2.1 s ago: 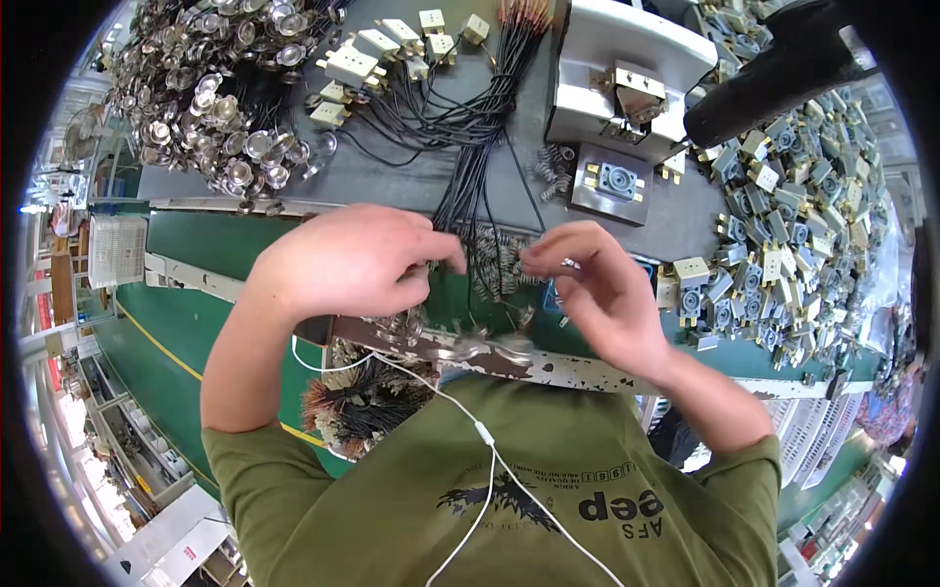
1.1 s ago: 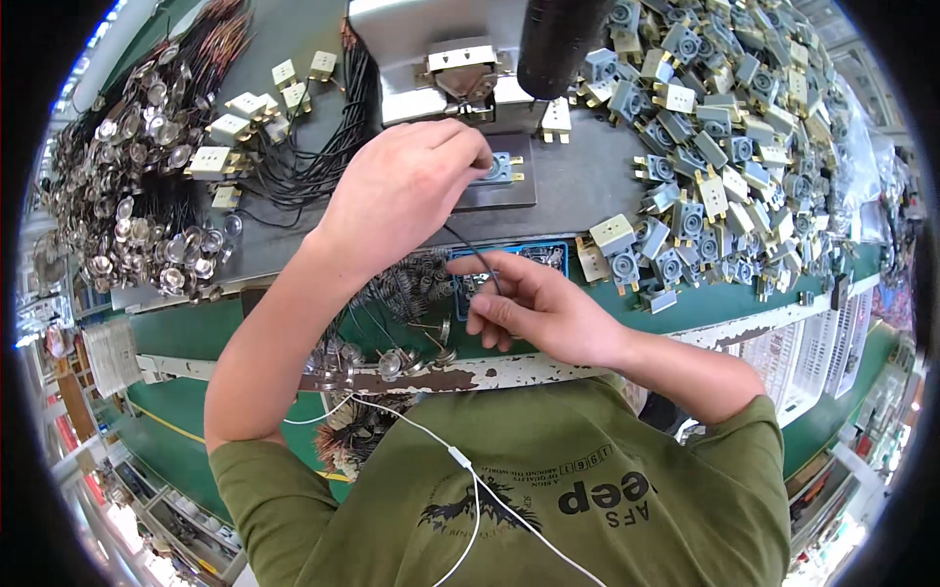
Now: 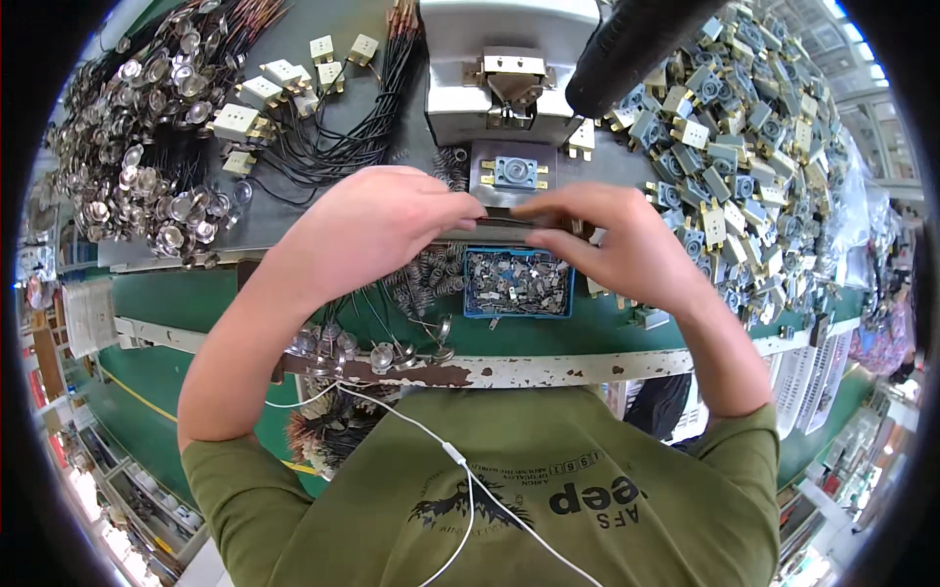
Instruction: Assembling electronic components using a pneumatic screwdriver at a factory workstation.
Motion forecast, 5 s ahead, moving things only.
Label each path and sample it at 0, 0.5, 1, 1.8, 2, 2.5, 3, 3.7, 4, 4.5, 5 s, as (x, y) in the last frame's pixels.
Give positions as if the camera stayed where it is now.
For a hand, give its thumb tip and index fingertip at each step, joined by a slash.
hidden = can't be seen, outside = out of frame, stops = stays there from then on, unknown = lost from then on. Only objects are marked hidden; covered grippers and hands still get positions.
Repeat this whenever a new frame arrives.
black pneumatic screwdriver: (639, 44) (639, 44) (639, 44) (639, 44) (639, 44) (639, 44) (639, 44) (639, 44) (639, 44) (614, 49) (688, 28)
metal disc with black lead: (566, 225) (567, 206) (537, 206) (536, 198) (534, 193) (550, 174) (537, 208) (487, 281) (515, 181) (510, 168) (512, 170)
left hand: (448, 235)/(464, 218) (477, 229)/(489, 209) (462, 212)/(472, 190) (453, 198)/(455, 187) (451, 195)/(454, 184) (479, 235)/(478, 221) (462, 234)/(459, 222) (455, 289)/(489, 263) (489, 219)/(503, 174) (496, 184)/(505, 151) (497, 184)/(506, 150)
right hand: (539, 244)/(522, 213) (552, 227)/(543, 196) (551, 193)/(508, 178) (538, 223)/(527, 155) (532, 222)/(524, 155) (538, 199)/(518, 170) (526, 234)/(525, 194) (544, 210)/(538, 143) (576, 189)/(569, 134) unknown

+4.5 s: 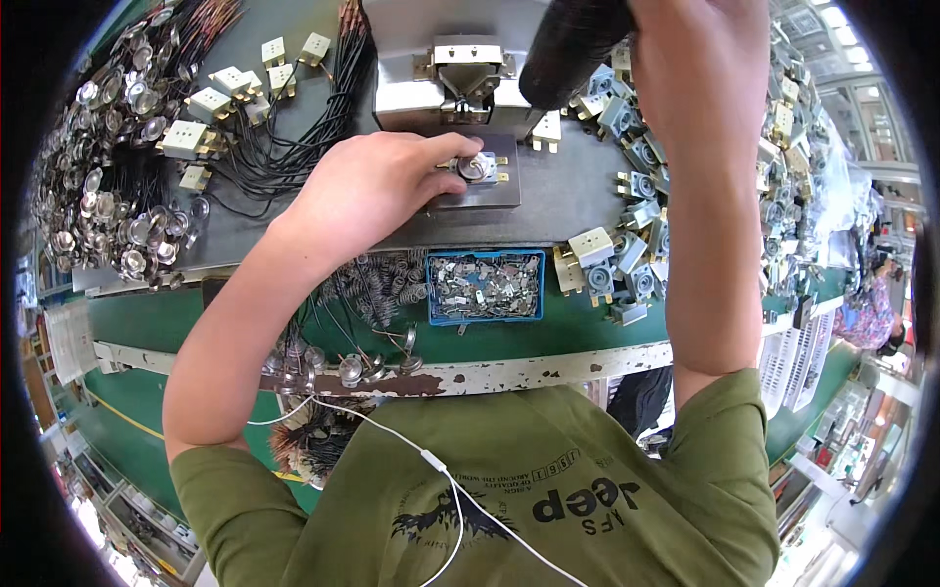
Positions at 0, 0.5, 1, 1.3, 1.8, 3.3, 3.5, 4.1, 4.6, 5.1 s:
black pneumatic screwdriver: (580, 37) (656, 8) outside outside outside (638, 27) (646, 36) (550, 99) (618, 89) (700, 29)
left hand: (457, 186)/(465, 149) (458, 185)/(467, 149) (459, 187)/(467, 151) (457, 187)/(470, 153) (461, 187)/(470, 152) (460, 180)/(461, 148) (460, 184)/(461, 153) (455, 178)/(465, 143) (469, 290)/(476, 285) (486, 304)/(486, 297)

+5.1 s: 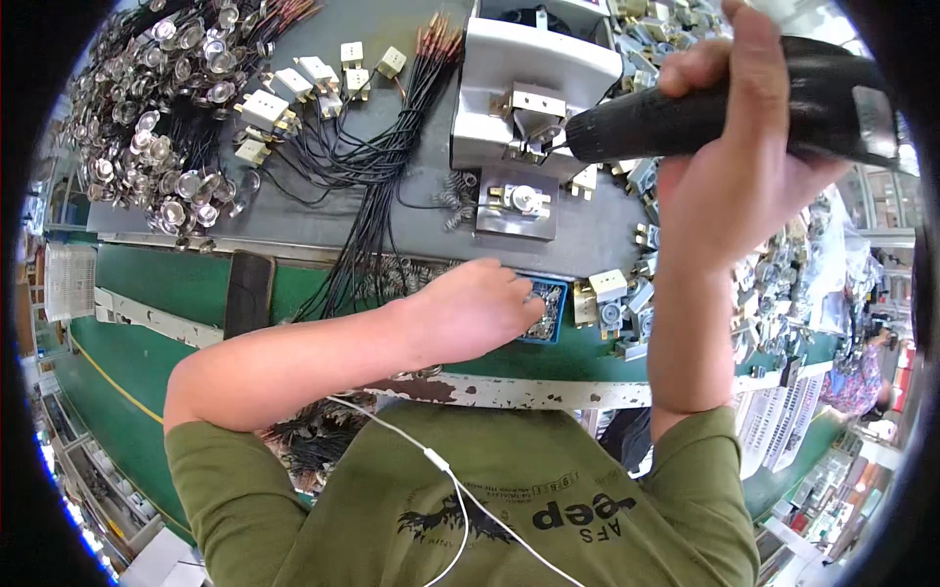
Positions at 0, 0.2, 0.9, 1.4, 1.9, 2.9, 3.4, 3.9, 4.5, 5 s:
black pneumatic screwdriver: (727, 110) (722, 73) (646, 11) (642, 21) (560, 40) (586, 72) (553, 70) (583, 82) (703, 96) (673, 82)
grey thermostat housing with brass tabs: (519, 201) (519, 201) (519, 201) (519, 201) (519, 201) (519, 201) (519, 201) (519, 201) (545, 211) (536, 216)
left hand: (508, 321)/(509, 315) (508, 323)/(517, 315) (508, 325)/(518, 317) (504, 324)/(521, 317) (500, 323)/(523, 317) (482, 215)/(486, 206) (486, 211)/(484, 197) (499, 213)/(485, 189) (507, 226)/(524, 201) (509, 229)/(522, 202)
right hand: (710, 9)/(731, 11) (673, 5)/(715, 13) outside outside outside (548, 43)/outside (520, 19)/outside (473, 71)/outside (642, 7)/outside (821, 469)/(853, 455)

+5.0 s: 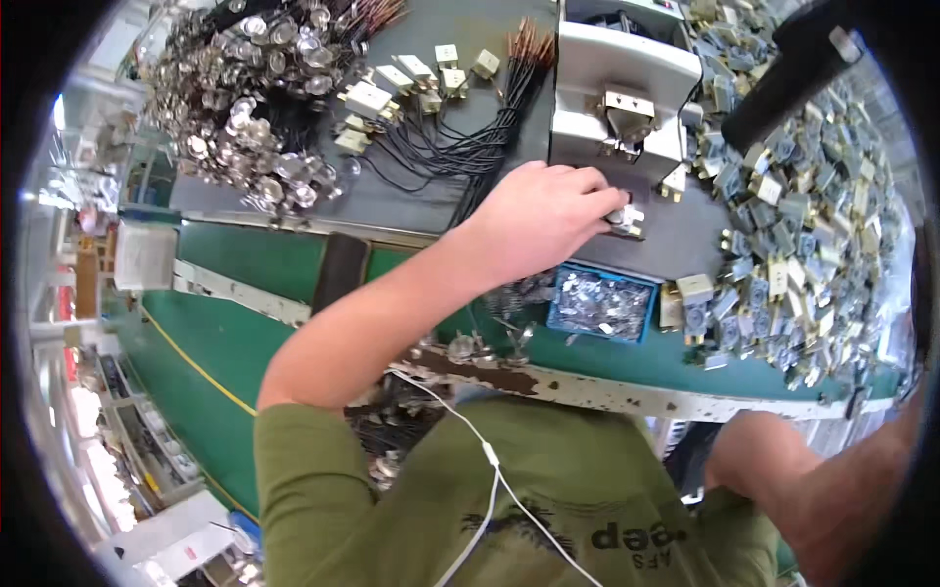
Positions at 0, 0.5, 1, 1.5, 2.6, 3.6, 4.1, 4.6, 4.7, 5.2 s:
grey thermostat housing with brass tabs: (626, 220) (628, 225) (624, 224) (623, 224) (405, 66) stops
grey thermostat housing with brass tabs: hidden hidden hidden hidden (729, 183) (693, 227) (617, 189) (613, 199) stops
metal disc with black lead: hidden hidden hidden hidden (480, 355) (480, 355) (480, 355) (480, 355) (480, 355) (570, 314)
small coil spring: hidden hidden hidden hidden hidden (492, 156) (465, 163) (444, 241) (441, 255) (480, 225)
left hand: (600, 232)/(612, 207) (607, 234)/(625, 208) (598, 233)/(614, 205) (596, 238)/(616, 208) (505, 169)/(504, 156) (504, 164)/(509, 146) (485, 171)/(488, 151) (450, 250)/(454, 232) (447, 267)/(455, 251) (423, 302)/(426, 298)

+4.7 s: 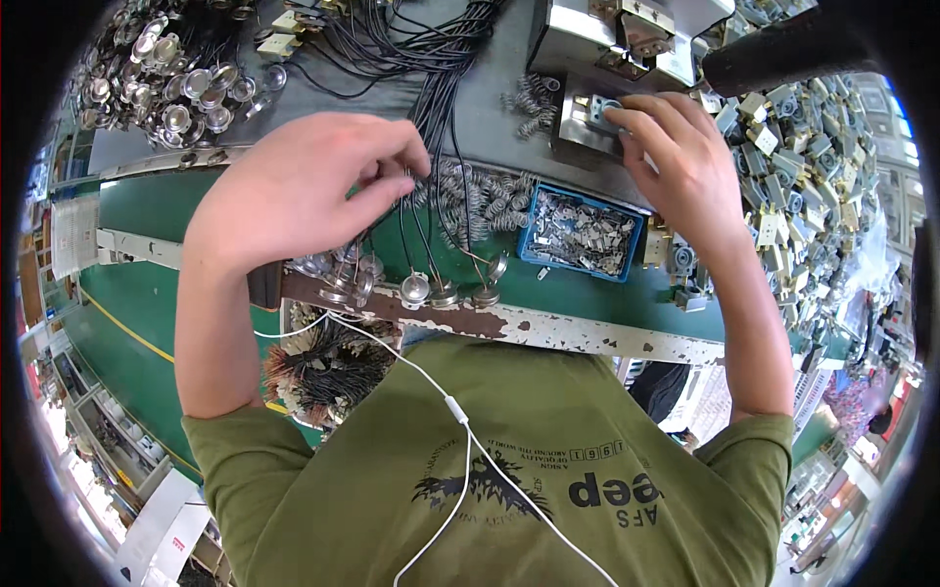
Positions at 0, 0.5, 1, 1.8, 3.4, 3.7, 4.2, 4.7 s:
metal disc with black lead: (444, 295) (560, 245) (679, 196) (614, 241) (634, 162) (645, 149) (623, 166) (625, 186)
small coil spring: (394, 172) (449, 132) (513, 94) hidden hidden hidden hidden hidden
left hand: (402, 187)/(410, 167) (370, 234)/(373, 228) (514, 115)/(524, 90) (599, 119)/(601, 108) (554, 137)/(560, 119) (568, 150)/(563, 131) (553, 162)/(552, 146) (579, 199)/(553, 173)
right hand: (635, 139)/(616, 111) (451, 290)/(439, 275) (649, 200)/(647, 167) (572, 246)/(556, 228) (642, 153)/(600, 122) (650, 155)/(632, 119) (629, 156)/(602, 141) (616, 210)/(626, 158)

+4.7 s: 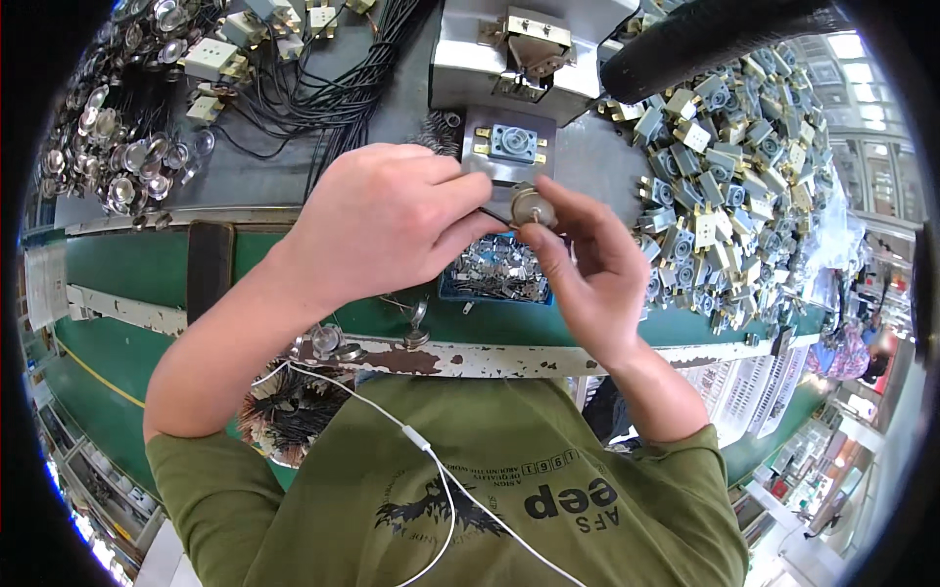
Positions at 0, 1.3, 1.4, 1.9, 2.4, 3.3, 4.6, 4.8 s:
black pneumatic screwdriver: (698, 41) (706, 47) (742, 53) (749, 12) outside (730, 42) (657, 94) (698, 98)
metal disc with black lead: (532, 210) (517, 139) stops
left hand: (485, 230)/(454, 208) (486, 156)/(504, 126) (491, 157)/(507, 125) (490, 162)/(506, 128) (493, 163)/(509, 129) (490, 157)/(504, 122) (485, 158)/(514, 125) (468, 266)/(479, 256)

